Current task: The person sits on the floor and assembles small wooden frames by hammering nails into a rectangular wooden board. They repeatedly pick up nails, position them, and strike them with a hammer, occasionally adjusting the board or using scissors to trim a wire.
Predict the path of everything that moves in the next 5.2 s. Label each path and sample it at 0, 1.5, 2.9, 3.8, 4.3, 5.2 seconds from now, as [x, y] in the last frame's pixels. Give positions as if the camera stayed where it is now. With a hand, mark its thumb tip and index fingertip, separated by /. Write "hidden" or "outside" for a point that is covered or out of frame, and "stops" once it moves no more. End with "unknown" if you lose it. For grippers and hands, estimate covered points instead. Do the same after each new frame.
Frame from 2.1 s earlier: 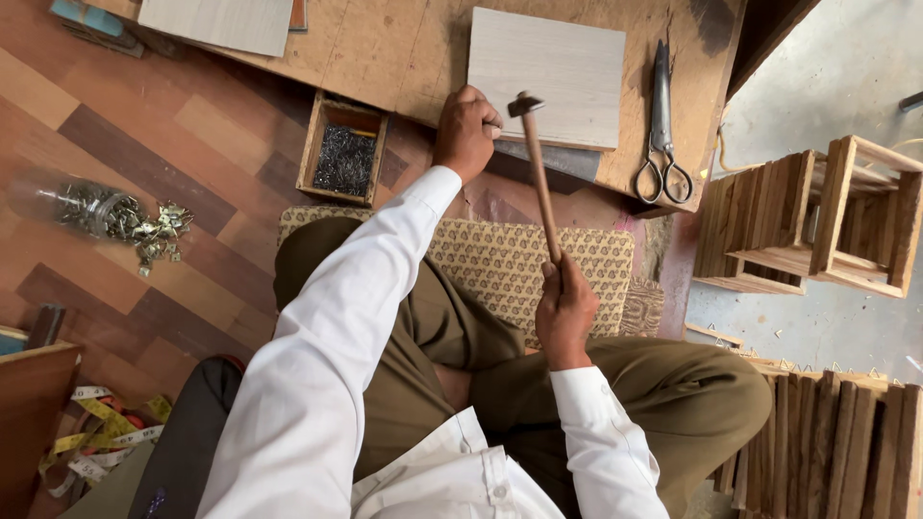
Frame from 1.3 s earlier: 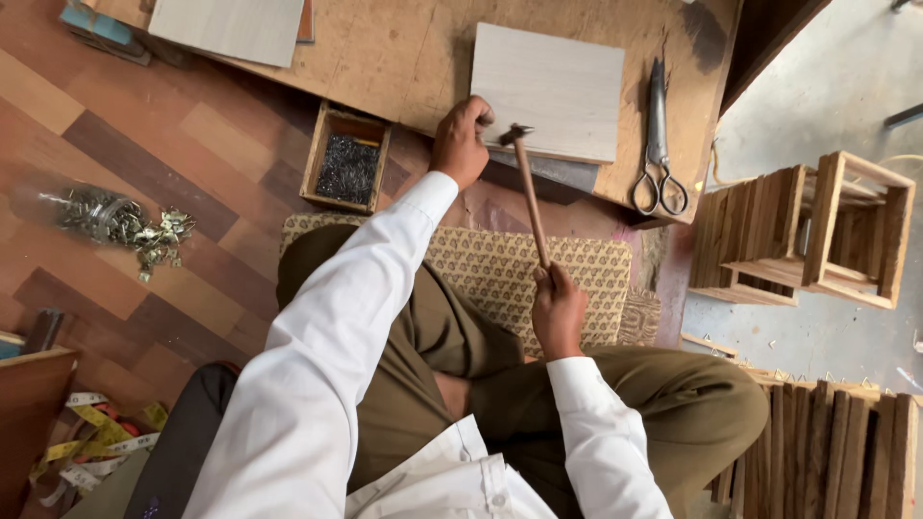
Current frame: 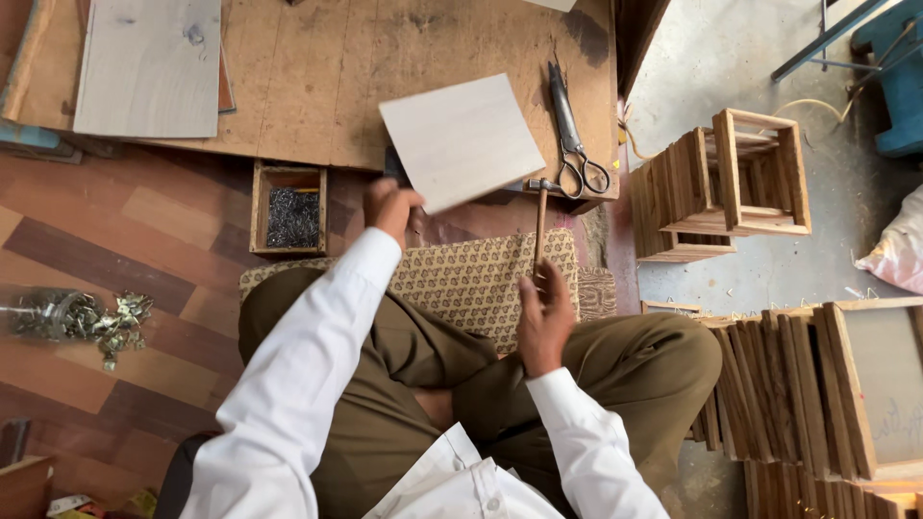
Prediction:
small wooden-handled hammer: [541, 234] [530, 309] [530, 309] [530, 309] [530, 309] [541, 268]
wooden frame with pale grey backing board: [461, 143] [452, 134] [446, 126] stops
left hand: [416, 202]/[409, 188] [383, 169]/[379, 167] [300, 218]/[313, 211] [401, 174]/[405, 169] [485, 165]/[491, 164] [489, 172]/[490, 171]
right hand: [522, 279]/[538, 260] [516, 187]/[522, 178] [512, 172]/[518, 166] [511, 173]/[518, 170] [511, 173]/[516, 173] [521, 297]/[509, 298]

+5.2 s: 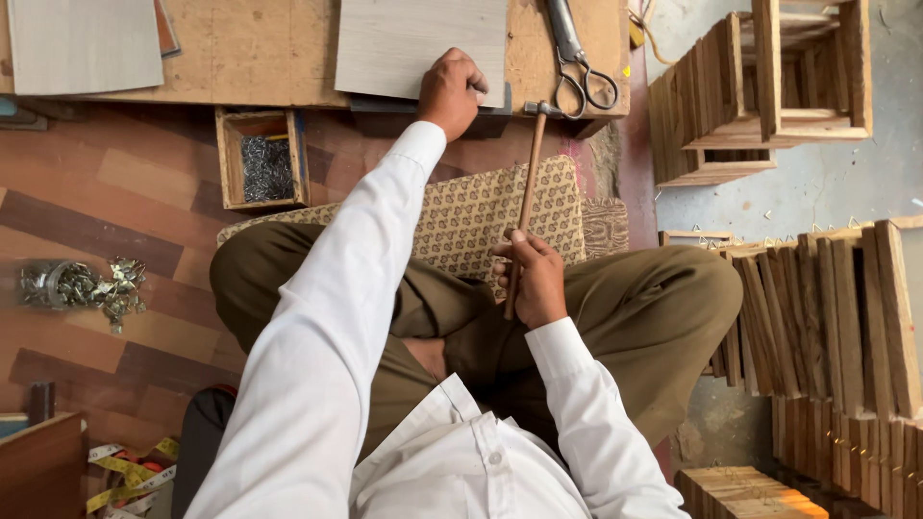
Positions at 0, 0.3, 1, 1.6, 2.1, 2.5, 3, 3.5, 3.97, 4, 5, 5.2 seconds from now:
small wooden-handled hammer: [528, 199] [527, 157] [514, 163] [513, 136] [539, 106] [510, 150] [478, 144] [465, 144] [464, 142] [464, 141] [461, 149] [461, 149]
wooden frame with pale grey backing board: [421, 40] [425, 41] [426, 48] [418, 48] [418, 51] [416, 42] [439, 35] stops
left hand: [479, 94]/[479, 93] [482, 95]/[481, 95] [478, 95]/[484, 97] [468, 93]/[476, 63] [466, 90]/[476, 62] [449, 107]/[444, 86] [392, 96]/[383, 85] [280, 172]/[287, 167] [278, 162]/[283, 158] [277, 161]/[283, 158] [377, 82]/[380, 80] [394, 87]/[396, 87]
right hand: [518, 233]/[507, 235] [524, 228]/[529, 217] [534, 225]/[541, 211] [535, 213]/[544, 196] [547, 214]/[551, 195] [533, 211]/[541, 202] [494, 202]/[500, 187] [487, 205]/[493, 187] stops

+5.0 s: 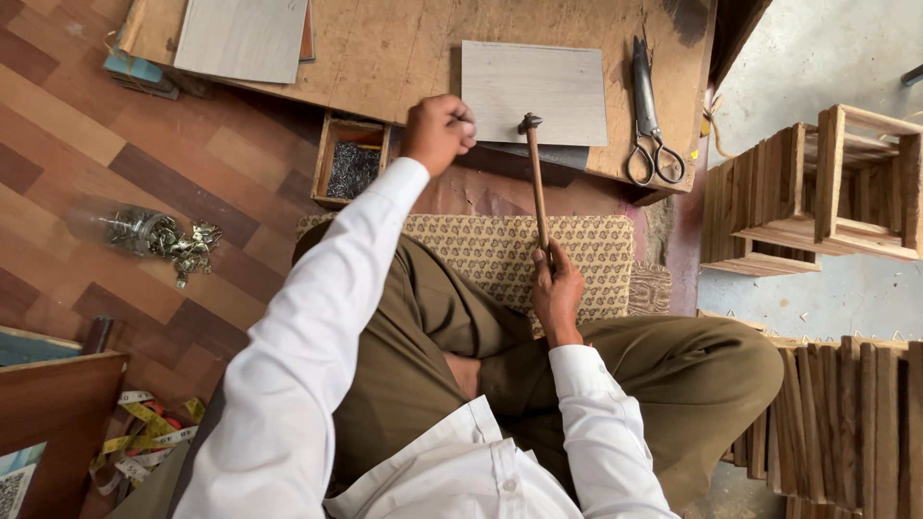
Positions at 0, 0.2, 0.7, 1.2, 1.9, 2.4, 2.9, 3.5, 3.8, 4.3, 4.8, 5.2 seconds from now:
small wooden-handled hammer: [538, 192] [537, 194] [535, 195] [534, 187] [554, 176] [533, 187] [569, 191] [517, 318] [506, 322] [507, 329] [521, 326] [534, 321]
wooden frame with pale grey backing board: [534, 94] [532, 96] [531, 98] [534, 95] [534, 95] [536, 95] [534, 92] [495, 87] [454, 84] [486, 73] [503, 72] [508, 73]
left hand: [469, 122]/[472, 120] [481, 129]/[484, 129] [475, 136]/[478, 136] [481, 141]/[486, 141] [472, 142]/[484, 130] [471, 144]/[482, 122] [470, 138]/[484, 116] [443, 98]/[443, 96] [514, 146]/[489, 108] [461, 141]/[498, 122] [461, 150]/[503, 133] [434, 127]/[443, 119]
right hand: [537, 250]/[546, 237] [536, 253]/[545, 239] [535, 255]/[543, 244] [541, 259]/[548, 242] [554, 258]/[561, 241] [543, 258]/[551, 241] [560, 268]/[555, 260] [520, 363]/[512, 368] [503, 366]/[490, 357] [513, 383]/[496, 366] [525, 362]/[515, 365] [536, 334]/[527, 335]

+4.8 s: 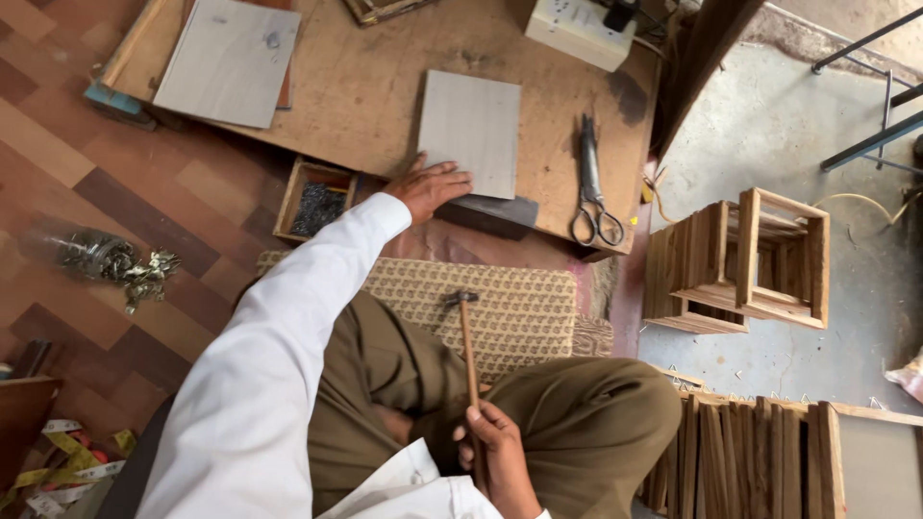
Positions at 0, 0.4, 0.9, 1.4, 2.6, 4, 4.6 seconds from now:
small wooden-handled hammer: [472, 372] [480, 366] [486, 356] [480, 352] [484, 355] [525, 230] [498, 246]
left hand: [427, 200]/[468, 187] [402, 177]/[411, 171] [334, 228]/[350, 226] [340, 219]/[344, 213] [460, 187]/[463, 186] [457, 190]/[465, 184] [455, 190]/[465, 175]
right hand: [472, 409]/[463, 410] [485, 381]/[477, 381] [485, 364]/[476, 358] [475, 359]/[467, 352] [478, 394]/[463, 394] [517, 311]/[524, 297] [511, 309]/[519, 304]

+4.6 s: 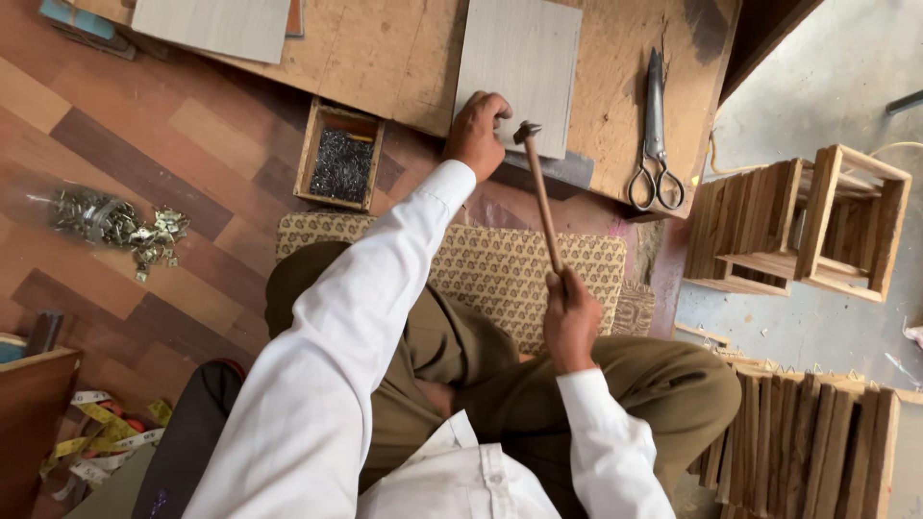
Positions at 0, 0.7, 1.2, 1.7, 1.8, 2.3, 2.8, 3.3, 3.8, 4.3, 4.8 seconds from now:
small wooden-handled hammer: [544, 206] [553, 221] [491, 336] [489, 355] stops
wooden frame with pale grey backing board: [518, 75] [516, 68] [514, 65] [546, 154] [528, 161] [517, 87] [524, 78] stops
small triangular metal hanger: hidden hidden hidden hidden hidden hidden hidden hidden hidden [177, 255] [347, 186]
left hand: [490, 134]/[503, 117] [493, 128]/[506, 108] [465, 110]/[451, 98] [453, 131]/[445, 127] [444, 110]/[443, 113] [456, 131]/[448, 105] [456, 136]/[457, 114] [372, 132]/[362, 110] [165, 270]/[160, 257] [183, 259]/[180, 251] [328, 188]/[315, 160]
right hand: [552, 274]/[560, 267] [553, 286]/[546, 296] [500, 363]/[513, 340] [567, 217]/[555, 215] [580, 224]/[566, 223] [592, 231]/[580, 224] [549, 247]/[544, 241] [513, 271]/[512, 265] [515, 272]/[515, 269] [515, 273]/[517, 269] [499, 253]/[500, 234]

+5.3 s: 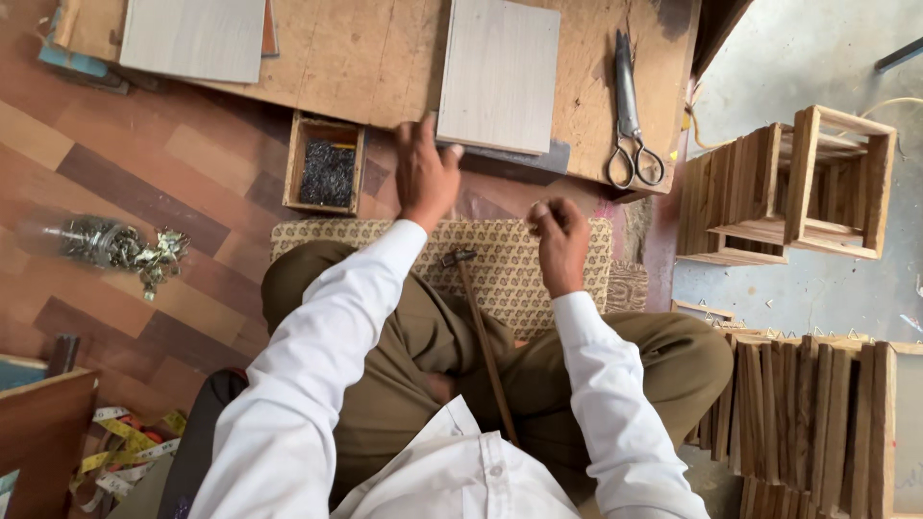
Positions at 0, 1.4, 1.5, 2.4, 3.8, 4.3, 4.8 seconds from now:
wooden frame with pale grey backing board: [499, 75] [498, 112] [498, 111] [496, 114] [497, 115] [498, 111] [502, 78]
small triangular metal hanger: hidden [500, 191] [499, 191] [498, 191] [495, 193] [500, 192] [493, 153]
left hand: [456, 151]/[431, 121] [479, 191]/[483, 181] [479, 190]/[480, 180] [480, 192]/[484, 183] [482, 192]/[485, 187] [471, 193]/[474, 187] [461, 137]/[457, 153]
right hand: [540, 204]/[537, 206] [506, 190]/[504, 192] [509, 193]/[505, 192] [508, 191]/[504, 191] [505, 191]/[499, 194] [517, 215]/[508, 225] [478, 320]/[486, 307]

